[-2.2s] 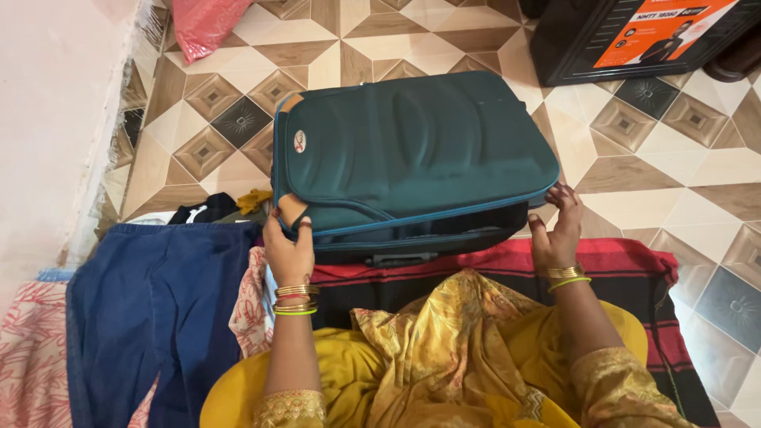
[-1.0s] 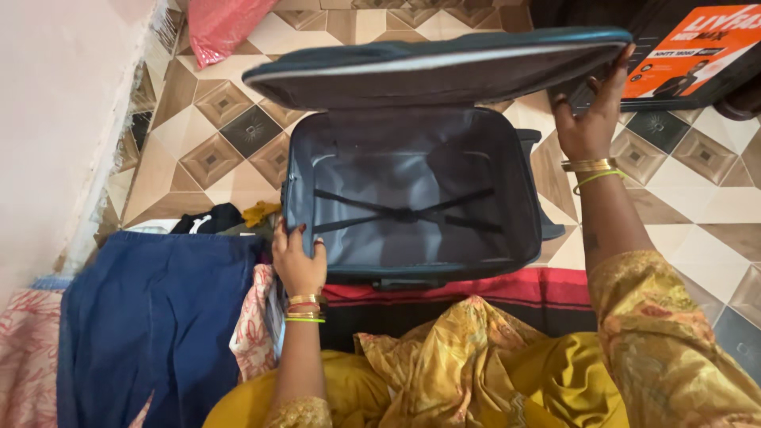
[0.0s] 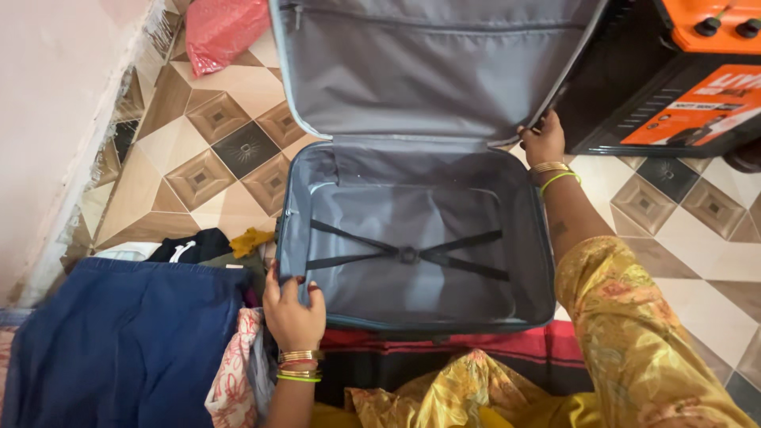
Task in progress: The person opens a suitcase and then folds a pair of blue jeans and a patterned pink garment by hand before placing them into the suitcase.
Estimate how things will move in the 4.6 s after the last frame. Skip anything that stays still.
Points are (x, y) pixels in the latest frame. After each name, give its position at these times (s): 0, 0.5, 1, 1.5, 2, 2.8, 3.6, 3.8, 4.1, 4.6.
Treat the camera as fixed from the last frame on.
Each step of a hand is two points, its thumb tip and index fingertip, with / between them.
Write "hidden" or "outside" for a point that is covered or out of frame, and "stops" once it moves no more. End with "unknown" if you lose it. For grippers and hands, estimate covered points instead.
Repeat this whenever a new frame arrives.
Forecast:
teal suitcase with grey lining: (416, 196) (409, 215) (405, 216) (394, 237) stops
blue jeans: (121, 351) (121, 351) (121, 351) (121, 351) (121, 351) (121, 351) (121, 351) (121, 351) (121, 351) (117, 390)
left hand: (311, 283)/(300, 279) (310, 284)/(300, 283) (310, 284)/(298, 279) (310, 299)/(277, 280) (304, 295)/(254, 279) (310, 307)/(260, 292) (219, 303)/(201, 301) (231, 298)/(211, 300) (215, 293)/(205, 293) (222, 297)/(208, 296)
right hand: (521, 130)/(534, 111) (516, 132)/(517, 127) (495, 129)/(506, 117) (515, 219)/(534, 190) (518, 290)/(545, 260) (507, 342)/(546, 316) (495, 340)/(539, 312) stops

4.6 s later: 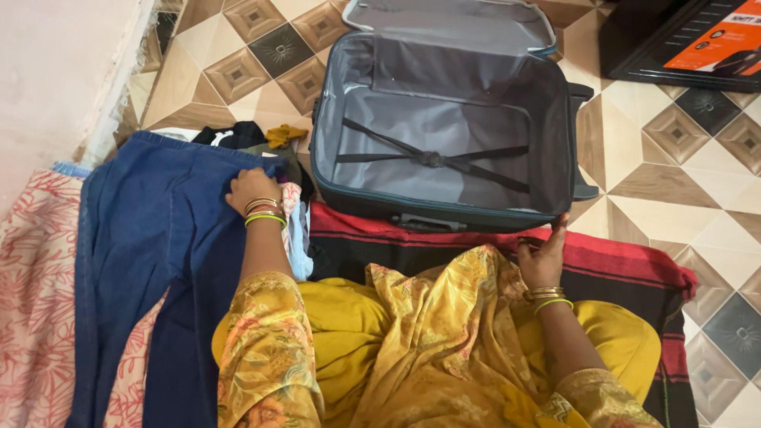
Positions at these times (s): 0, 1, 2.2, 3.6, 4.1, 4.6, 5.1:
blue jeans: (170, 262) (189, 253) (311, 237) (302, 266) (297, 276) (309, 256) (335, 249)
left hand: (274, 178)/(261, 176) (279, 131)/(270, 135) (308, 142)/(274, 130) (424, 240)/(422, 230) (440, 279)/(440, 272) (408, 302)/(411, 306) (274, 257)/(292, 231)
right hand: (523, 242)/(569, 216) (525, 239)/(573, 205) (448, 242)/(446, 237) (445, 256)/(431, 241) (440, 243)/(427, 253) (458, 191)/(454, 189) (568, 229)/(562, 223)

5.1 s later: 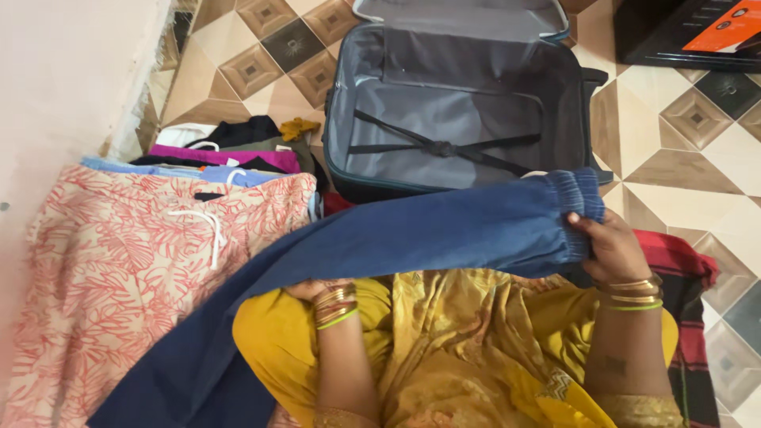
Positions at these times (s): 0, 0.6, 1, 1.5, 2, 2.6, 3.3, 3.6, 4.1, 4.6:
blue jeans: (339, 244) (320, 206) (359, 205) (347, 229) (345, 238) (377, 247) (386, 254) (391, 252) (399, 256) (402, 257)
left hand: (277, 249)/(295, 223) (132, 198)/(152, 167) (193, 171)/(209, 157) (171, 207)/(175, 193) (116, 216)/(107, 204) (150, 232)/(134, 256) (127, 216)/(117, 224) (162, 241)/(146, 241) (115, 215)/(97, 214) (173, 175)/(157, 177)
right hand: (572, 216)/(565, 210) (545, 258)/(537, 249) (577, 259)/(572, 254) (581, 280)/(578, 266) (611, 251)/(606, 254) (604, 248)/(603, 250) (616, 252)/(617, 251) stops

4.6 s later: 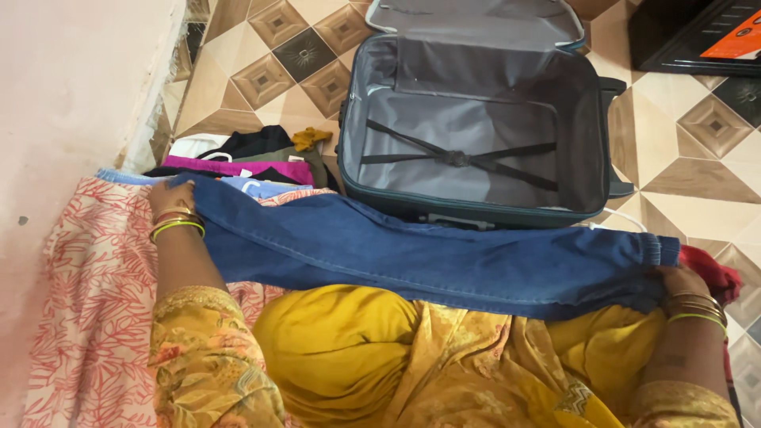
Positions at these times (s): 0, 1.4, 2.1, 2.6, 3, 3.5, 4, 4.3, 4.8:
blue jeans: (419, 259) (418, 257) (437, 257) (438, 242) (416, 262) (407, 264) stops
left hand: (193, 177)/(178, 179) (168, 219)/(158, 224) (203, 211)/(189, 230) (169, 182)/(149, 192) (158, 212)/(143, 227) (246, 213)/(234, 205) (373, 300)/(381, 293) (389, 296)/(383, 296) (385, 320)/(383, 310)
right hand: (643, 260)/(645, 257) (653, 259)/(650, 254) (691, 274)/(686, 270) (716, 261)/(716, 247) (660, 272)/(658, 259) (629, 271)/(629, 261) (618, 276)/(628, 271) stops

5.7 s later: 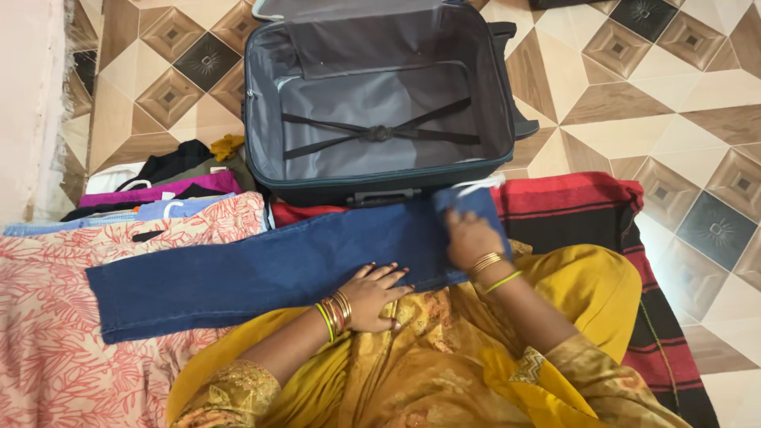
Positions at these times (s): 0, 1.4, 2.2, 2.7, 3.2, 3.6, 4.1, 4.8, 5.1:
blue jeans: (327, 262) (322, 258) (327, 260) (336, 274) (333, 265) (343, 264) (338, 262) (314, 265) (309, 265)
left hand: (394, 327)/(409, 288) (391, 302)/(399, 282) (397, 301)/(397, 295) (409, 330)/(407, 316) (414, 310)/(407, 260) (407, 313)/(392, 267) (428, 308)/(429, 272) (395, 248)/(391, 247) (385, 252)/(365, 227)
right hand: (456, 242)/(454, 217) (478, 222)/(481, 216) (508, 233)/(514, 207) (520, 250)/(515, 228) (528, 241)/(531, 225) (538, 242)/(547, 222) (508, 233)/(527, 214) (393, 299)/(390, 263) (427, 246)/(443, 219)

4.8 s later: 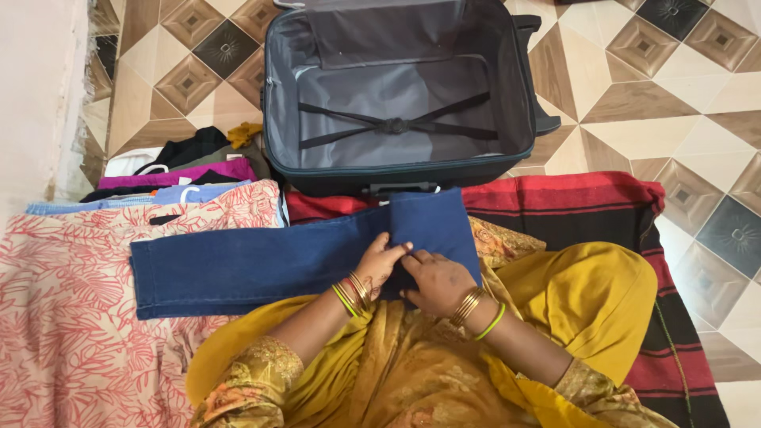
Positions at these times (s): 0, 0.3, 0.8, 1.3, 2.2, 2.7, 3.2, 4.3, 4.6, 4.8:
blue jeans: (327, 256) (322, 256) (320, 255) (349, 255) (384, 257) (389, 255) (370, 256) (346, 262) stops
left hand: (409, 242)/(404, 241) (398, 246)/(379, 220) (420, 264)/(415, 232) (434, 282)/(433, 248) (427, 305)/(425, 301) (427, 307)/(441, 291) (425, 333)/(452, 314) (459, 343)/(461, 335) (444, 355)/(443, 351) (433, 312)/(433, 280)
right hand: (405, 293)/(404, 257) (441, 241)/(458, 215) (439, 247)/(446, 240) (483, 246)/(493, 236) (516, 241)/(519, 233) (522, 241)/(545, 227) (483, 241)/(504, 221) (379, 301)/(390, 272) (389, 294)/(388, 270) (437, 248)/(447, 232)

